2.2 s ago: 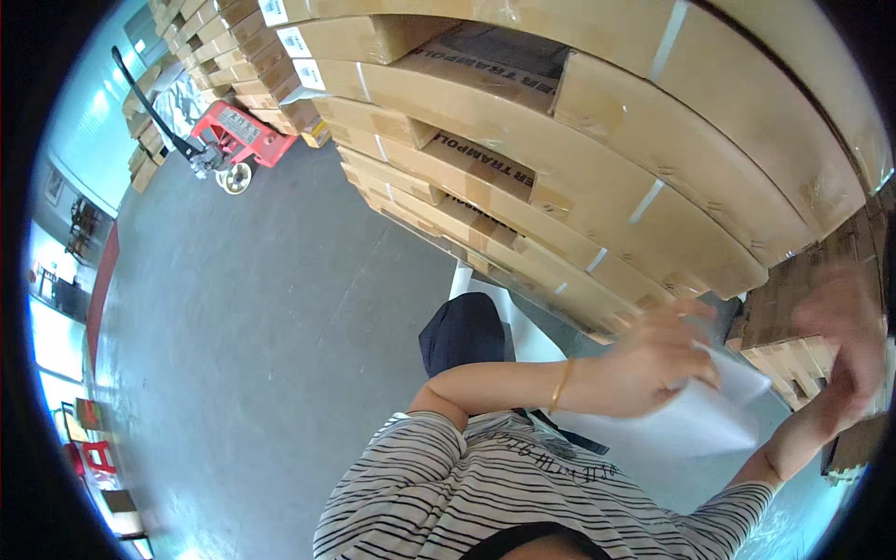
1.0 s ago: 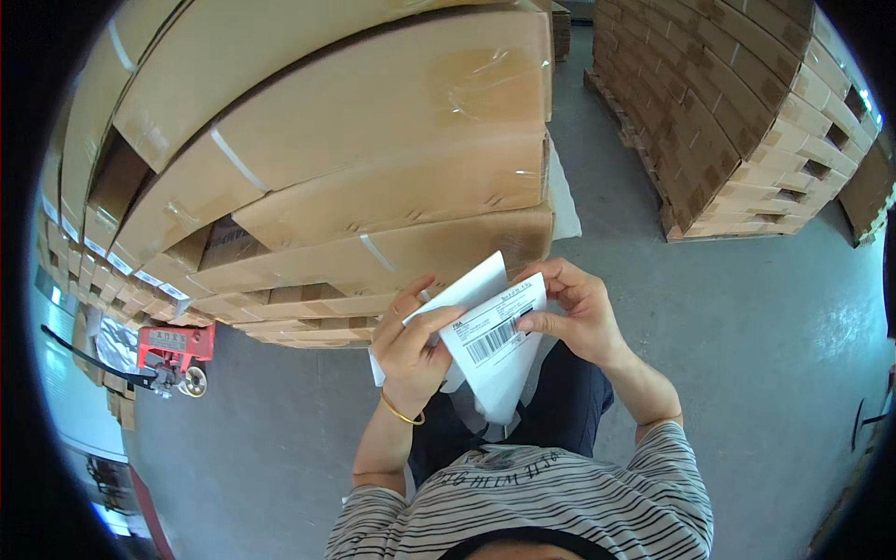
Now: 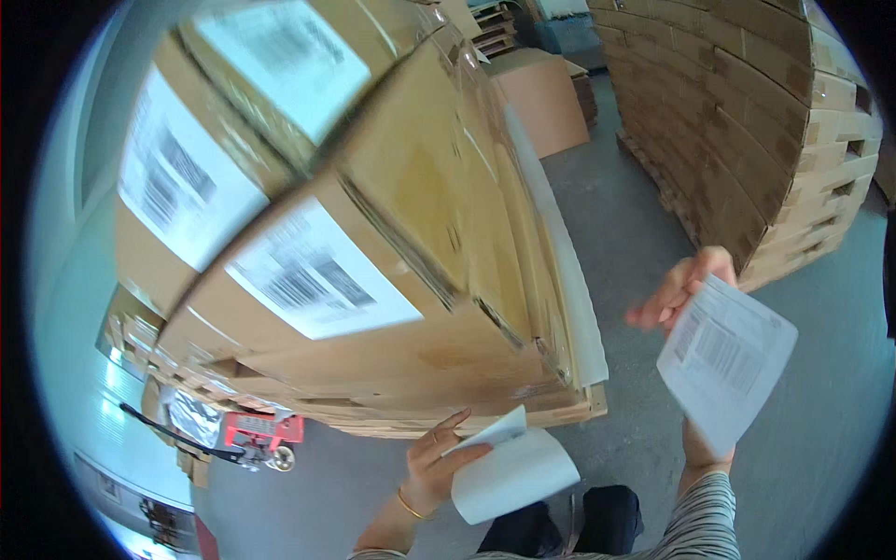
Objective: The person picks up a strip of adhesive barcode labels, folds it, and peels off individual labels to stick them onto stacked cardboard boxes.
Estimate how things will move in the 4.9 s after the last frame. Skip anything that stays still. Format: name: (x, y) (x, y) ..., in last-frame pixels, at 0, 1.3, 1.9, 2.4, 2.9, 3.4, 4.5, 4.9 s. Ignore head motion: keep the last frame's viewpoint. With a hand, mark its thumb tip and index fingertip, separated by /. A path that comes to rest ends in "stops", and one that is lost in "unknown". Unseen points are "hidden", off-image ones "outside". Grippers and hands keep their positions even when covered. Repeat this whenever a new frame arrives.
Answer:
strip of barcode labels on white backing: (511, 469) (614, 508) outside outside (656, 383) (640, 358) (620, 484) (490, 542)
white barcode label: (725, 357) (615, 175) outside (616, 449) (521, 282) (503, 286) (493, 285) (493, 285)
left hand: (483, 455)/(491, 442) (743, 482)/(725, 499) unknown
right hand: (702, 308)/(703, 282) (577, 169)/(549, 137) outside/(373, 534) (590, 383)/(587, 331) (515, 269)/(504, 215) (504, 299)/(482, 220) (531, 180)/(504, 198) (538, 213)/(514, 248)

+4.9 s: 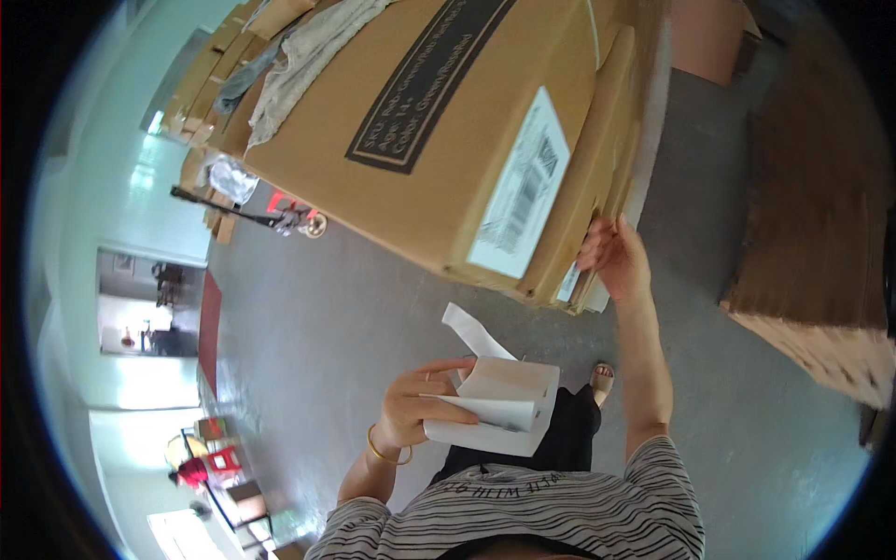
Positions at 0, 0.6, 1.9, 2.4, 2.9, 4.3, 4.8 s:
strip of barcode labels on white backing: (497, 406) (386, 363) (392, 330) (393, 340) (395, 344) (345, 4) (382, 30)
left hand: (472, 431)/(475, 421) (333, 348)/(337, 353) (342, 312)/(355, 324) (348, 324)/(359, 333) (349, 330)/(360, 338) outside (212, 1)/outside
right hand: (624, 221)/(593, 235) (531, 297)/(538, 290) (532, 291)/(534, 295) (530, 293)/(533, 296) (531, 296)/(530, 299) (536, 303)/(529, 310) (532, 296)/(525, 302)

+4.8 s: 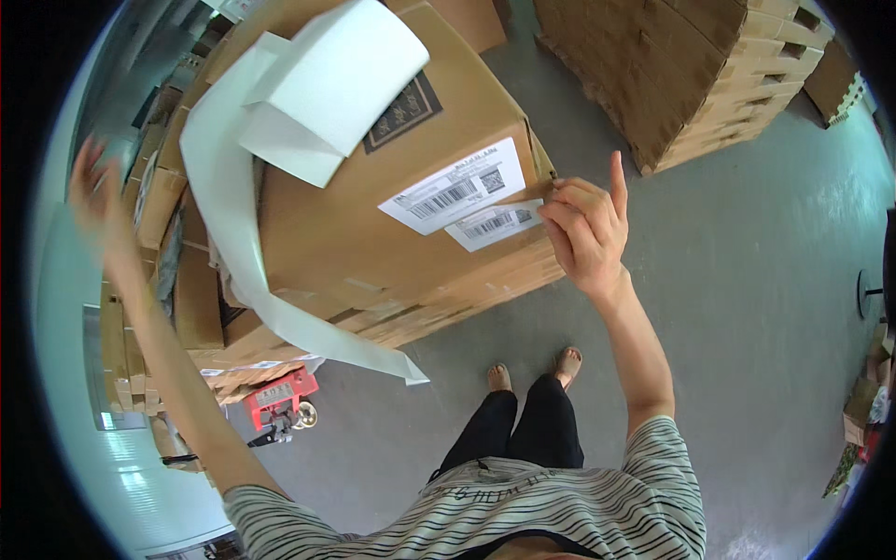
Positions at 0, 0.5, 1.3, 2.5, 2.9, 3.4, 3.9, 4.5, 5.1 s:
white barcode label: (496, 224) (503, 224) (511, 221) (504, 226) (505, 230) (505, 231) (503, 232) (502, 234) (512, 236)
left hand: (124, 164)/(103, 148) (479, 249)/(489, 222) (476, 231)/(489, 216) (461, 246)/(460, 232) (477, 257)/(474, 256) (471, 255)/(469, 255) (463, 260)/(465, 249) (471, 265)/(470, 259) (507, 276)/(508, 282)
right hand: (550, 212)/(553, 208) (558, 216)/(553, 214) (547, 223)/(552, 205) (545, 216)/(550, 209) (548, 215)/(550, 208) (559, 218)/(562, 208) (556, 222)/(562, 218) (552, 214)/(548, 205) (562, 241)/(572, 220)

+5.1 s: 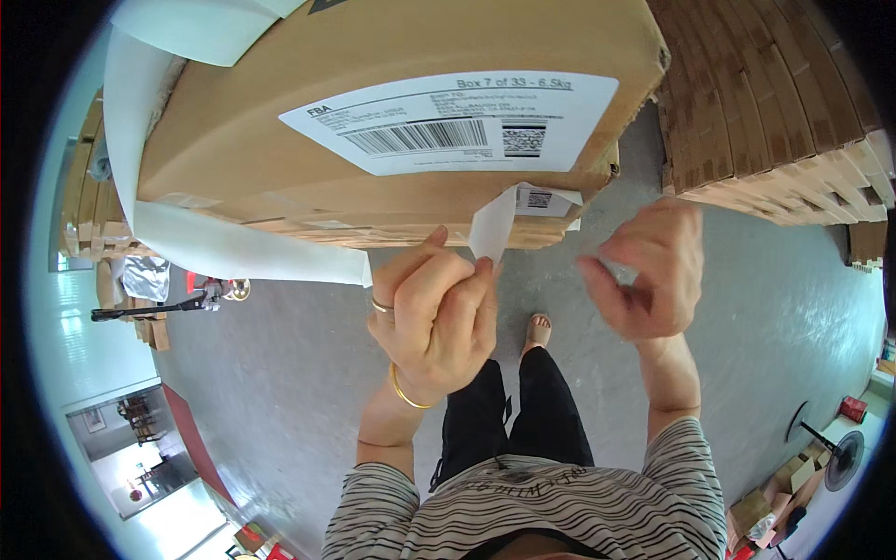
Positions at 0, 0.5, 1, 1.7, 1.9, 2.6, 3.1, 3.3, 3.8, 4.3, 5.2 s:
white barcode label: (515, 210) (508, 206) (473, 235) (480, 243) (486, 243) (491, 248) (497, 253) (500, 255) (498, 257) (500, 261) (516, 262)
left hand: (483, 261)/(481, 274) (480, 276)/(470, 283) (466, 277)/(450, 290) (473, 276)/(449, 299) (478, 277)/(455, 300) (478, 284)/(448, 307) (484, 290)/(452, 309) (488, 292)/(454, 312) (436, 296)/(430, 292) (456, 309)/(428, 314) (477, 301)/(439, 287)
right hand: (578, 251)/(609, 239) (531, 255)/(537, 235) (493, 235)/(473, 250) (502, 259)/(487, 260) (509, 262)/(494, 266) (519, 279)/(503, 283) (521, 287)/(506, 294) (525, 290)/(509, 297) (531, 297)/(515, 304) (535, 307)/(519, 311) (527, 334)/(528, 331)

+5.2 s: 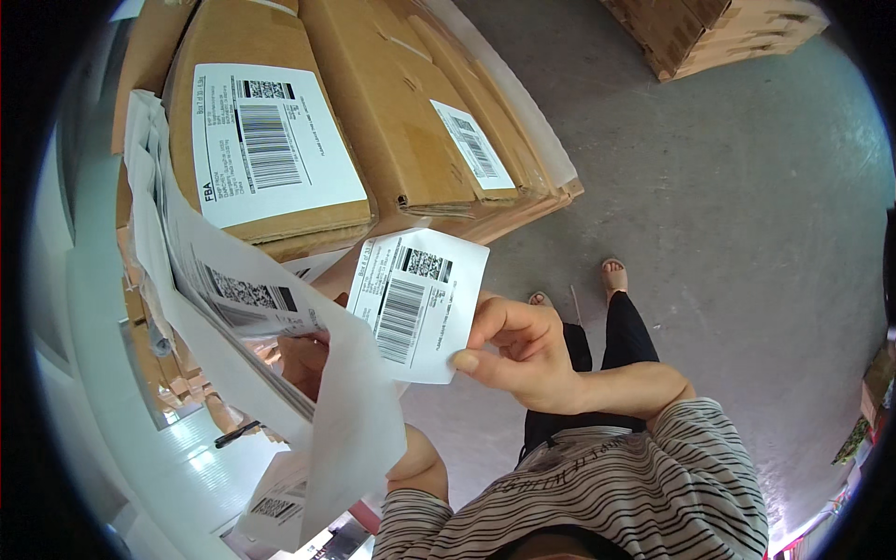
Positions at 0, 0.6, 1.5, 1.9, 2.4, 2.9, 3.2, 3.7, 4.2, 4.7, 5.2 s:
white barcode label: (414, 305) (420, 327) (462, 295) (468, 260) (472, 253) (462, 252) (463, 248) (460, 247) (456, 250) (456, 246) (446, 242)
left hand: (382, 359)/(353, 359) (378, 348)/(348, 337) (410, 303)/(398, 298) (413, 275)/(411, 277) (414, 259)/(407, 264) (403, 253)/(395, 268) (406, 248)/(401, 269) (407, 249)/(409, 278) (392, 254)/(391, 291) (412, 245)/(413, 279) (401, 286)/(406, 279)
right hand: (458, 358)/(462, 353) (463, 401)/(450, 375) (500, 274)/(506, 261) (499, 237)/(508, 232) (496, 228)/(510, 228) (488, 230)/(503, 227) (488, 226)/(503, 224) (485, 223)/(503, 224) (484, 217)/(525, 209) (456, 225)/(508, 188) (516, 256)/(487, 259)

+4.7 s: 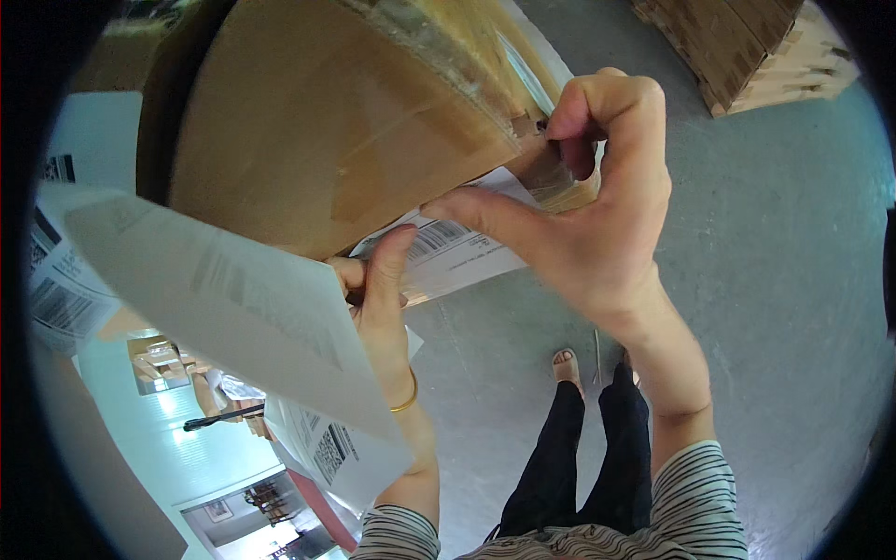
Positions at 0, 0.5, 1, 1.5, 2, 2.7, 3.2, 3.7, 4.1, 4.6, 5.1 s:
strip of barcode labels on white backing: (231, 315) (231, 315) (231, 315) (231, 315) (231, 315) (231, 315) (231, 315) (231, 315) (145, 251) hidden outside
white barcode label: (455, 241) (414, 232) stops
left hand: (389, 235)/(383, 287) (356, 293)/(368, 285) (362, 305)/(360, 279) (363, 286)/(346, 264) (370, 294)/(371, 272) (404, 285)/(425, 259) (478, 360)/(499, 337) (261, 410)/(216, 391) (194, 336)/(154, 357) unknown
right hand: (459, 201)/(563, 125) (565, 262)/(506, 253) (579, 281)/(514, 269) (438, 273)/(415, 249) (486, 326)/(392, 313) (541, 265)/(499, 264) (524, 249)/(486, 233) (121, 374)/(116, 216) (111, 326)/(133, 311) unknown

